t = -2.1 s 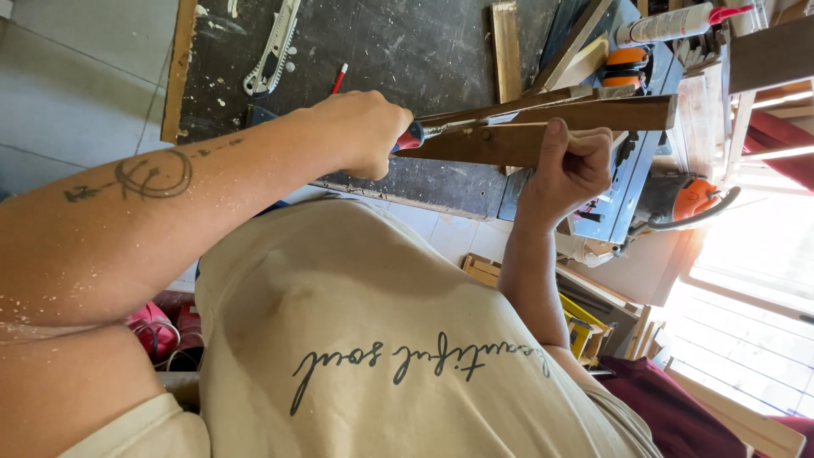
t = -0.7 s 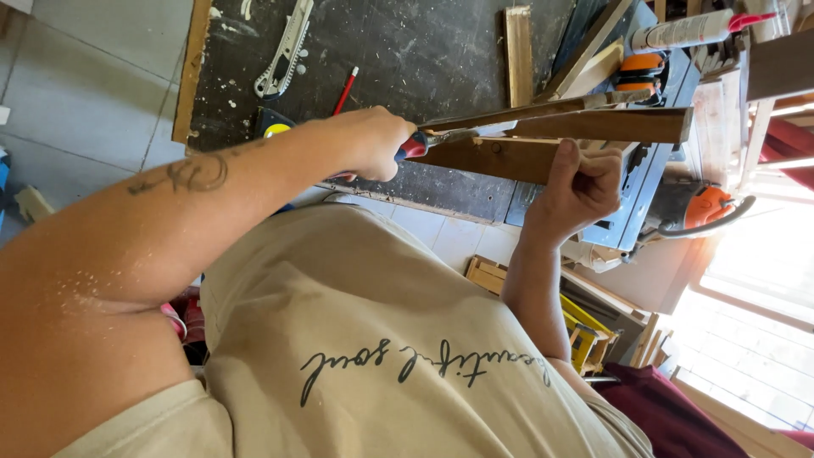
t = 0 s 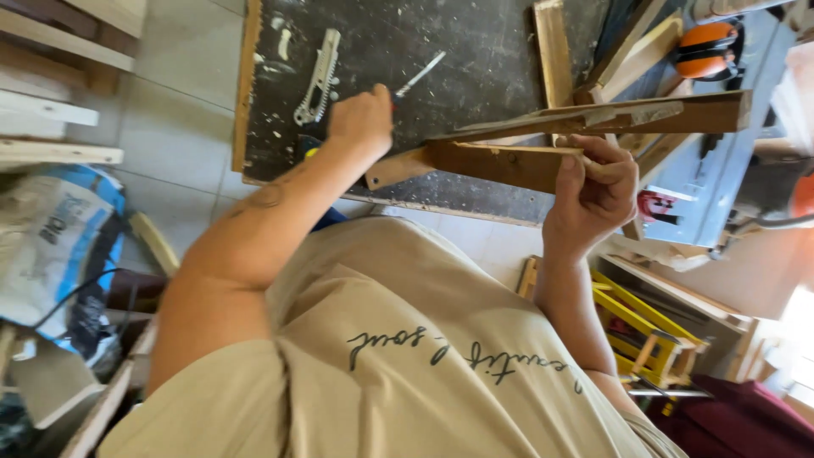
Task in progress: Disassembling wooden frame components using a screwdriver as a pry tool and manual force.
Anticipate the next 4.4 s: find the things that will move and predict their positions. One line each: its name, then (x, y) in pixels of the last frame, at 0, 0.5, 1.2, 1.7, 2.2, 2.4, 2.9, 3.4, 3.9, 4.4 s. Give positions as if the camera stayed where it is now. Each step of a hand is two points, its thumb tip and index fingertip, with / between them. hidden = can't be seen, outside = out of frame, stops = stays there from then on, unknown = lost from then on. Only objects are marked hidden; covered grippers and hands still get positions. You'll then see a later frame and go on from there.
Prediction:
chisel with red and blue handle: (392, 102) (405, 112) (433, 133) stops
wooden frame with splintered rail: (521, 150) (561, 147) (582, 165) (525, 170) (528, 172) (534, 174) (528, 171) (531, 167) (554, 171) (618, 170)
narrow split wooden strip: (534, 123) (525, 132) (549, 128) (435, 76) (403, 40) (393, 29) (422, 42) stops
flat grey-brown wooden slat: (598, 118) (612, 122) (620, 137) (580, 174) (575, 188) (575, 190) (563, 191) (550, 221) (579, 224) (606, 217)
left hand: (389, 131)/(378, 108) (503, 177)/(501, 116) (536, 144)/(541, 122) (419, 13)/(412, 52) outside (352, 1)/(357, 3) (470, 198)/(462, 163) (463, 211)/(467, 195) (494, 202)/(494, 198) (591, 261)/(622, 185)
right hand: (573, 150)/(582, 177) (579, 182)/(553, 154) (555, 208)/(554, 162) (544, 247)/(559, 209) (536, 268)/(553, 235) (536, 268)/(553, 234) (515, 275)/(551, 228) (611, 283)/(571, 255) (636, 299)/(612, 264) (626, 256)/(578, 215)

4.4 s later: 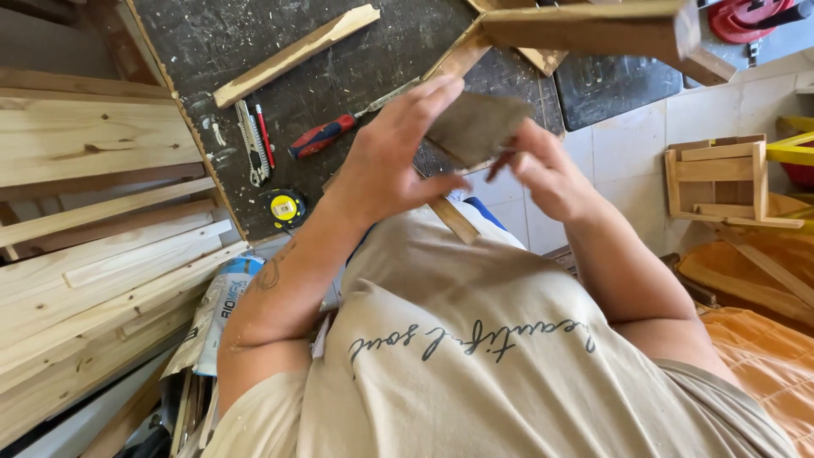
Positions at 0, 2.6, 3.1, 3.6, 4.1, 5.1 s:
wooden frame with splintered rail: (452, 70) (438, 63) (426, 77) (428, 78) (432, 89) (482, 77)
flat grey-brown wooden slat: (477, 127) hidden (303, 47) (310, 27) (198, 33) outside
right hand: (519, 160)/(479, 133) (442, 158)/(428, 151) (450, 157)/(439, 155) (467, 162)/(453, 158) (470, 174)/(458, 161) (501, 185)/(521, 157)

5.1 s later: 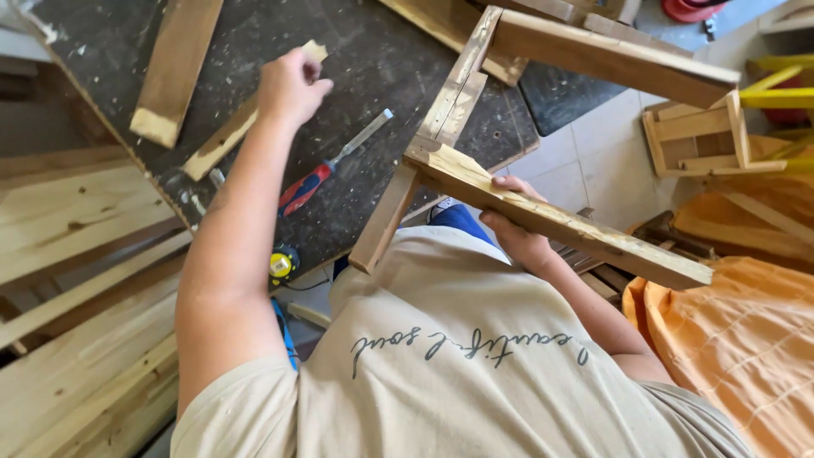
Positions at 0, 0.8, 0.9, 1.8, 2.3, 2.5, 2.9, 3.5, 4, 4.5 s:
chisel with red and blue handle: (324, 170) (324, 170) (324, 170) (324, 170) (324, 170) (324, 170) (324, 170) (293, 177) (299, 170) (302, 161)
wooden frame with splintered rail: (448, 114) (536, 79) (522, 77) (389, 85) (346, 94) (355, 109) (373, 130) (351, 119) (340, 113) (339, 105)
thick brown board with pale edge: (452, 28) outside outside (154, 92) stops
left hand: (330, 82)/(318, 75) (334, 22)/outside (274, 16)/outside (376, 180)/(382, 173) (384, 173)/(366, 159) (395, 178)/(382, 167) (417, 183)/(401, 175) (313, 197)/(294, 208) (323, 194)/(300, 197) (358, 171)/(328, 176)
right hand: (485, 215)/(499, 186) (558, 188)/(578, 154) (543, 186)/(561, 153) (429, 172)/(420, 130) (457, 153)/(462, 134) (493, 140)/(506, 106) (487, 94)/(490, 79) (452, 94)/(456, 83) (452, 109)/(457, 103) (567, 75)/(563, 76)

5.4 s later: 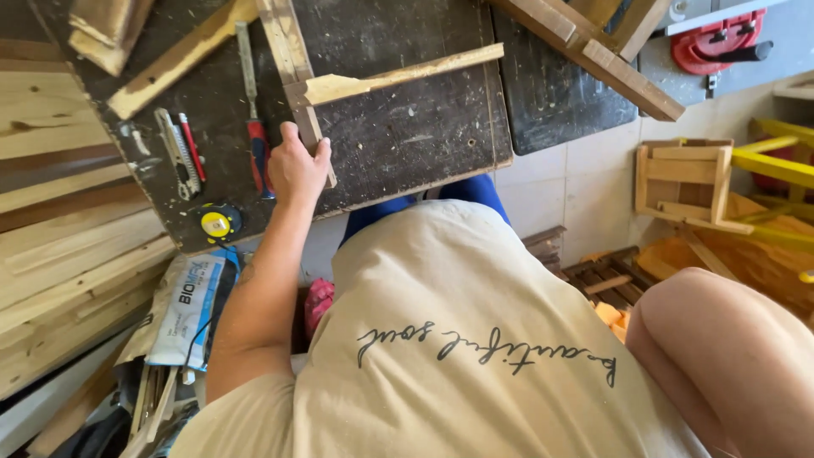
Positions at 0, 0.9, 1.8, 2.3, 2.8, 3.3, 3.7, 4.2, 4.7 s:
wooden frame with wide slats: (588, 45) (571, 37) (509, 96) (501, 100) (470, 111) (485, 126) (494, 145) (484, 145) (477, 137)
plain brown wooden slat: hidden outside outside (383, 5) (391, 10) (386, 13) (409, 27) (456, 81) (267, 39)
L-profile wooden rail: hidden outside (634, 16) (594, 12) (597, 16) outside outside outside (622, 17)
left hand: (323, 143)/(298, 134) outside (418, 40)/(407, 4) (412, 35)/(385, 4) (405, 58)/(391, 25) (407, 74)/(394, 46) (438, 77)/(403, 47) (440, 99)/(434, 103) (317, 87)/(285, 86)
right hand: (633, 106)/(634, 105) (618, 117)/(621, 96) (587, 154)/(581, 132) (572, 135)/(581, 117) (469, 148)/(471, 65) (473, 24)/outside outside outside outside

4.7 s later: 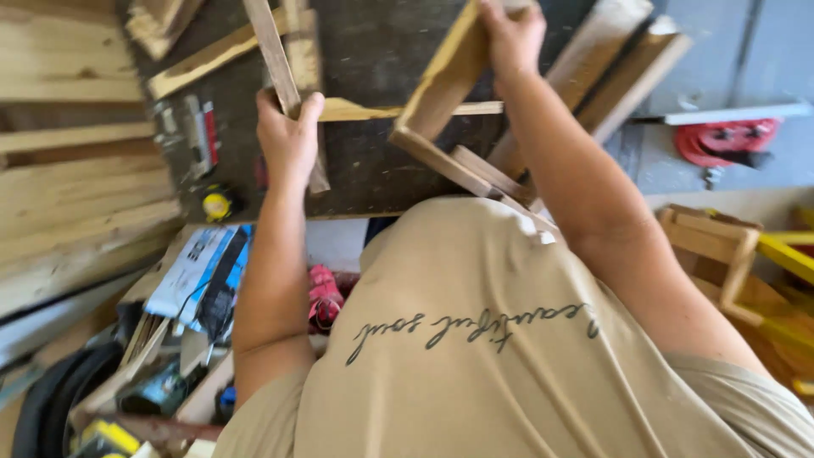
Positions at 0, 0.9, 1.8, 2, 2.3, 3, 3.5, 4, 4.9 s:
wooden frame with wide slats: (471, 168) (486, 180) (487, 194) (489, 185) (472, 107) (427, 46) (431, 54) (439, 43) (378, 18)
plain brown wooden slat: (271, 51) (347, 56) stops
L-profile wooden rail: (632, 83) (584, 152) (627, 144) (638, 144) (675, 134) (629, 101) (617, 96) (606, 86) (496, 111)
left hand: (314, 98)/(289, 91) (437, 122)/(405, 105) (400, 144)/(385, 146) (374, 128)/(372, 122) (366, 149)/(369, 128) (483, 181)/(460, 183) (465, 196)/(452, 173) (463, 189)/(453, 159) (376, 196)/(362, 152)
right hand: (483, 0)/(499, 3) (578, 138)/(599, 142) (648, 107)/(649, 80) (666, 109)/(677, 81) (754, 102)/(697, 94) (635, 80)/(610, 59) (624, 86)/(614, 68) (617, 76)/(612, 67) (559, 170)/(585, 123)

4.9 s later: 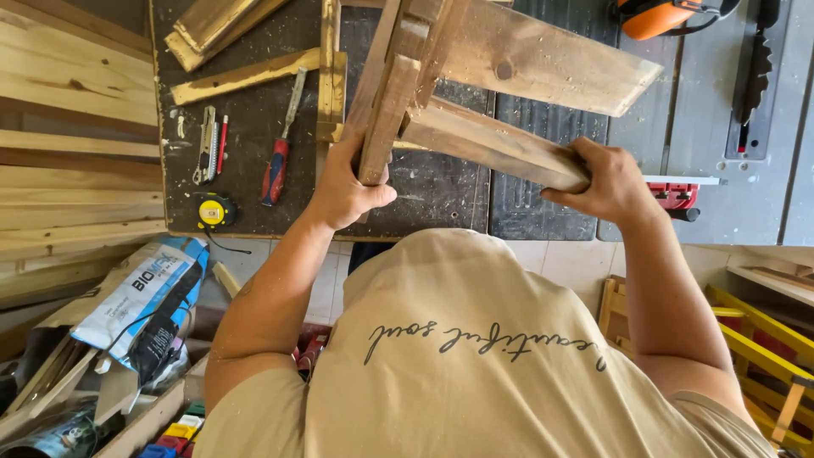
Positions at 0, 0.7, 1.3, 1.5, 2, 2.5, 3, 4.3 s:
wooden frame with wide slats: (420, 51) (403, 38) outside outside (356, 2) outside outside (163, 64)
L-profile wooden rail: (496, 144) (469, 151) (461, 140) (449, 130) (456, 133) (461, 133) (457, 119) (507, 134)
left hand: (395, 195)/(389, 154) (386, 178)/(378, 137) (397, 150)/(387, 112) (402, 137)/(385, 100) (391, 150)/(386, 124) (390, 143)/(380, 99) (376, 129)/(363, 104) (232, 83)/(224, 85)
right hand: (547, 195)/(567, 160) (506, 215)/(521, 191) (488, 215)/(505, 196) (479, 213)/(496, 195) (504, 216)/(509, 194) (504, 225)/(500, 214) (498, 204)/(505, 191) (539, 198)/(528, 208)

